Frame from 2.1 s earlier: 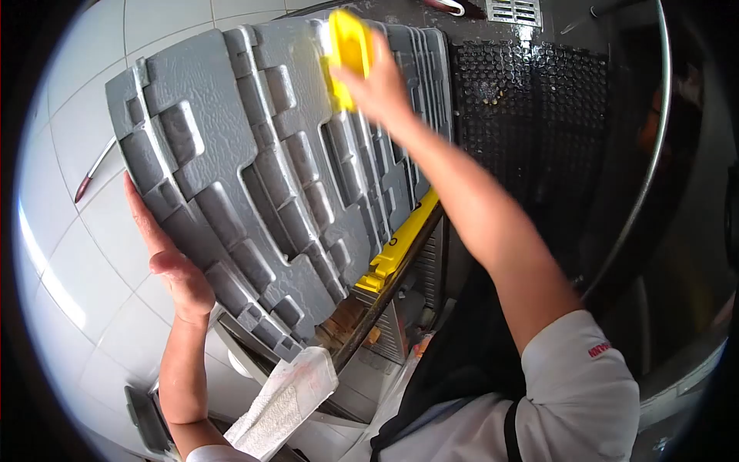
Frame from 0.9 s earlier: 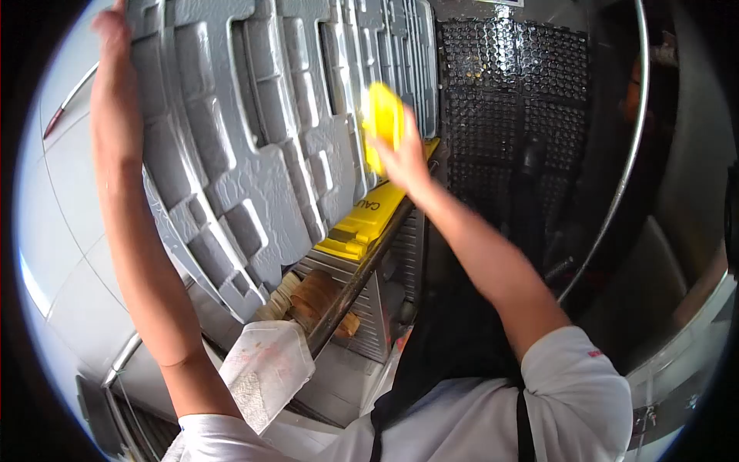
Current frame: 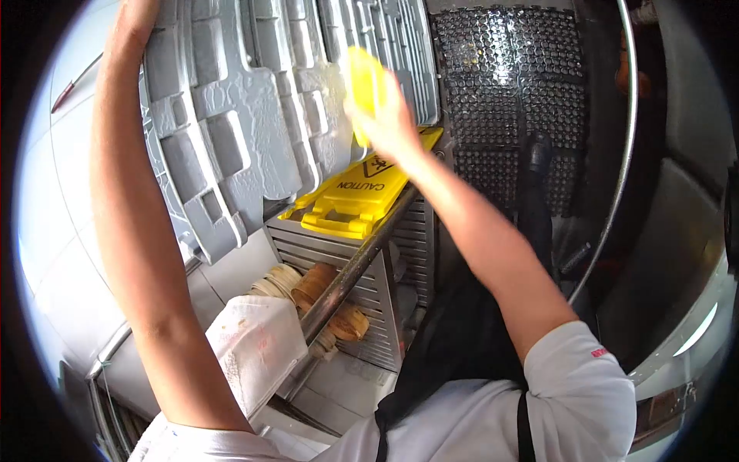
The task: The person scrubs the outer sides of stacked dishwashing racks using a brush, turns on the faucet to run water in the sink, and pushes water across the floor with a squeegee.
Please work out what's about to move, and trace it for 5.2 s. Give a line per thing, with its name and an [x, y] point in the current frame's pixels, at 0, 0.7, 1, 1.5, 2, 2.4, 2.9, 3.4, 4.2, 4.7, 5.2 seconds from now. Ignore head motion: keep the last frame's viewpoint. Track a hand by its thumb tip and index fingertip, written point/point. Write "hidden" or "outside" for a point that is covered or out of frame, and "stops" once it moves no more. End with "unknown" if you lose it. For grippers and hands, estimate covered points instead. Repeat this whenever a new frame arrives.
yellow scrub brush: [365, 92] [354, 174] [358, 144] [383, 141] [381, 105] [372, 46] [386, 88] [394, 119] [389, 13] outside [431, 31]
right hand: [350, 108]/[370, 77] [349, 194]/[368, 150] [347, 159]/[364, 119] [371, 151]/[387, 120] [371, 114]/[390, 84] [362, 51]/[379, 37] [380, 96]/[396, 74] [384, 124]/[397, 98] [379, 23]/[397, 15] outside [420, 32]/[437, 25]

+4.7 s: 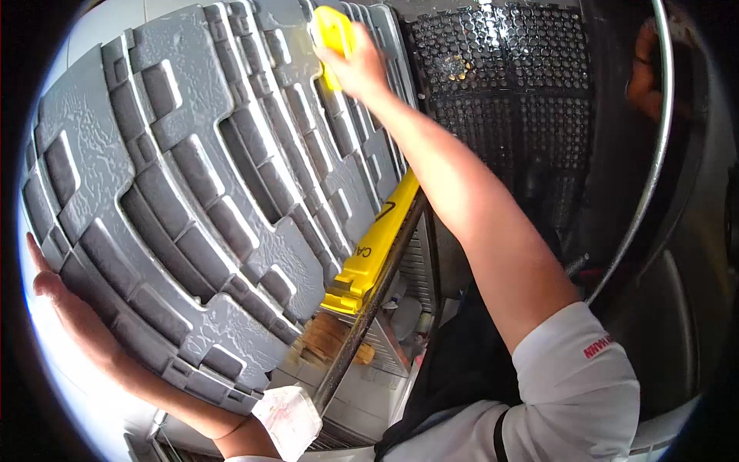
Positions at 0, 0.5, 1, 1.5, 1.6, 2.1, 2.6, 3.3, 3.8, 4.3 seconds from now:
yellow scrub brush: [333, 44] [389, 154] hidden hidden hidden hidden hidden [269, 9] [324, 100] [407, 108]
right hand: [319, 53]/[344, 36] [373, 168]/[397, 133] unknown

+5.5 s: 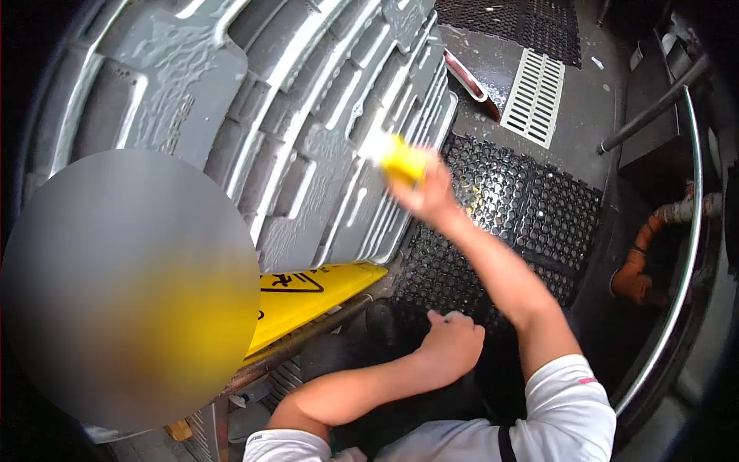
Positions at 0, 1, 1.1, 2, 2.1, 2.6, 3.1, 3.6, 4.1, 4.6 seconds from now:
yellow scrub brush: [397, 159] [441, 98] [437, 109] [433, 124] [433, 126] [442, 104] [452, 83] [452, 85] [459, 89] [444, 115]
left hand: [469, 343]/[465, 334] [404, 354]/[410, 326] [402, 356]/[409, 329] [402, 342]/[407, 316] [406, 339]/[412, 311] [405, 346]/[408, 316] [405, 352]/[408, 321] [407, 350]/[410, 320] [416, 351]/[422, 320] [406, 350]/[412, 319]
right hand: [392, 180]/[404, 150] [426, 105]/[461, 79] [421, 120]/[455, 93] [426, 119]/[451, 104] [422, 126]/[450, 111] [434, 98]/[460, 90] [442, 77]/[472, 70] [443, 78]/[474, 74] [452, 84]/[480, 81] [436, 109]/[462, 102]

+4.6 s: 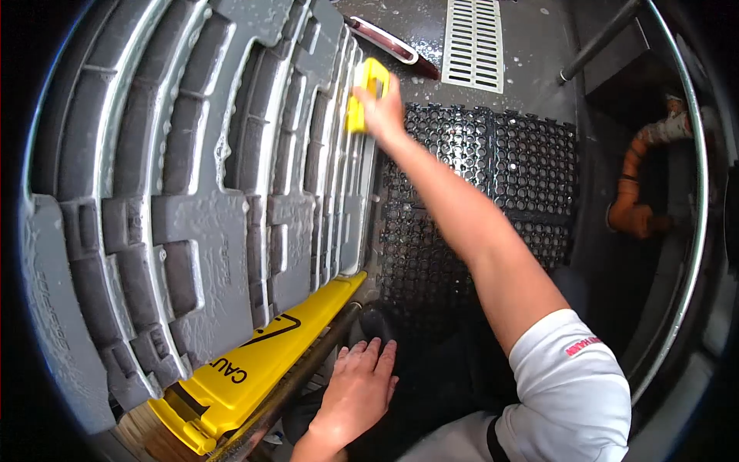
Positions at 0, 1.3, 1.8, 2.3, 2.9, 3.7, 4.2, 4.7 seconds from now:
yellow scrub brush: [367, 94] [363, 220] [365, 217] [360, 211] [346, 288] [327, 278] [334, 212] [335, 228]
left hand: [394, 378]/[391, 344] [407, 376]/[411, 340] [398, 374]/[401, 339] [396, 383]/[398, 347] [387, 380]/[385, 343] [387, 382]/[382, 348] [397, 389]/[394, 356] [395, 384]/[391, 352]
right hand: [355, 90]/[385, 73] [352, 223]/[377, 190] [355, 223]/[382, 195] [349, 218]/[376, 190] [338, 301]/[358, 265] [321, 294]/[330, 258] [322, 238]/[342, 198] [324, 242]/[346, 200]

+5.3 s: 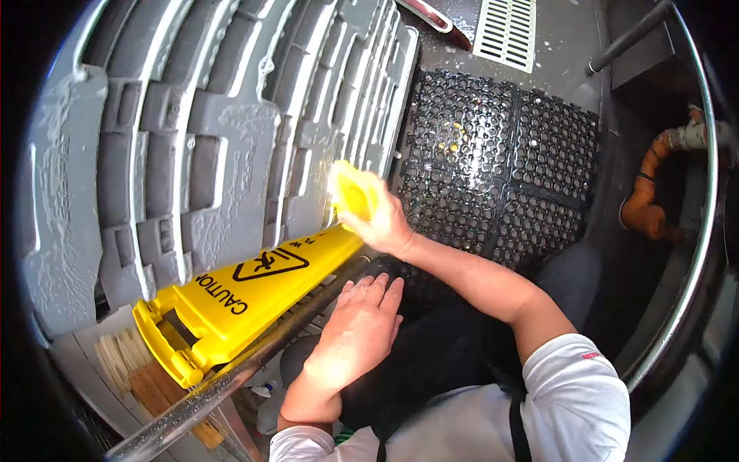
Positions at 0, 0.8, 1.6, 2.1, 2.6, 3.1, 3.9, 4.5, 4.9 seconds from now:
yellow scrub brush: [353, 194] [376, 89] [390, 42] [371, 164] [407, 33] [399, 68] [338, 142] [323, 46] [311, 126]
left hand: [395, 317]/[397, 280] [386, 321]/[389, 289] [393, 322]/[399, 288] [389, 316]/[395, 282] [381, 324]/[385, 289] [386, 326]/[389, 291] [414, 317]/[415, 291] [404, 313]/[397, 301] [398, 282]/[404, 276]
right hand: [343, 210]/[355, 167] [361, 95]/[390, 71] [374, 42]/[406, 28] [360, 168]/[384, 140] [397, 24]/[424, 16] [388, 67]/[411, 53] [323, 156]/[348, 100] [305, 58]/[336, 25] [295, 134]/[335, 86]

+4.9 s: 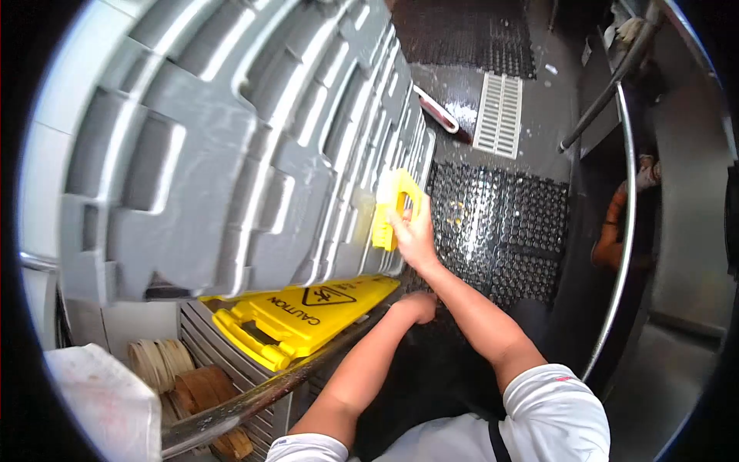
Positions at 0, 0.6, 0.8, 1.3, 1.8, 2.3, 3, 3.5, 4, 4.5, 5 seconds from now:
yellow scrub brush: [395, 208] [370, 119] [370, 117] [325, 153] [357, 109] [384, 72] outside [451, 56] hidden [682, 379] [457, 344]
left hand: [424, 308]/[427, 306] [408, 301]/[410, 298] [425, 331]/[412, 320] outside outside outside outside outside unknown
right hand: [388, 212]/[406, 188] [351, 128]/[379, 100] [353, 127]/[380, 95] [302, 161]/[351, 120] [343, 109]/[380, 99] [373, 64]/[400, 68] outside [443, 38]/[472, 56] unknown

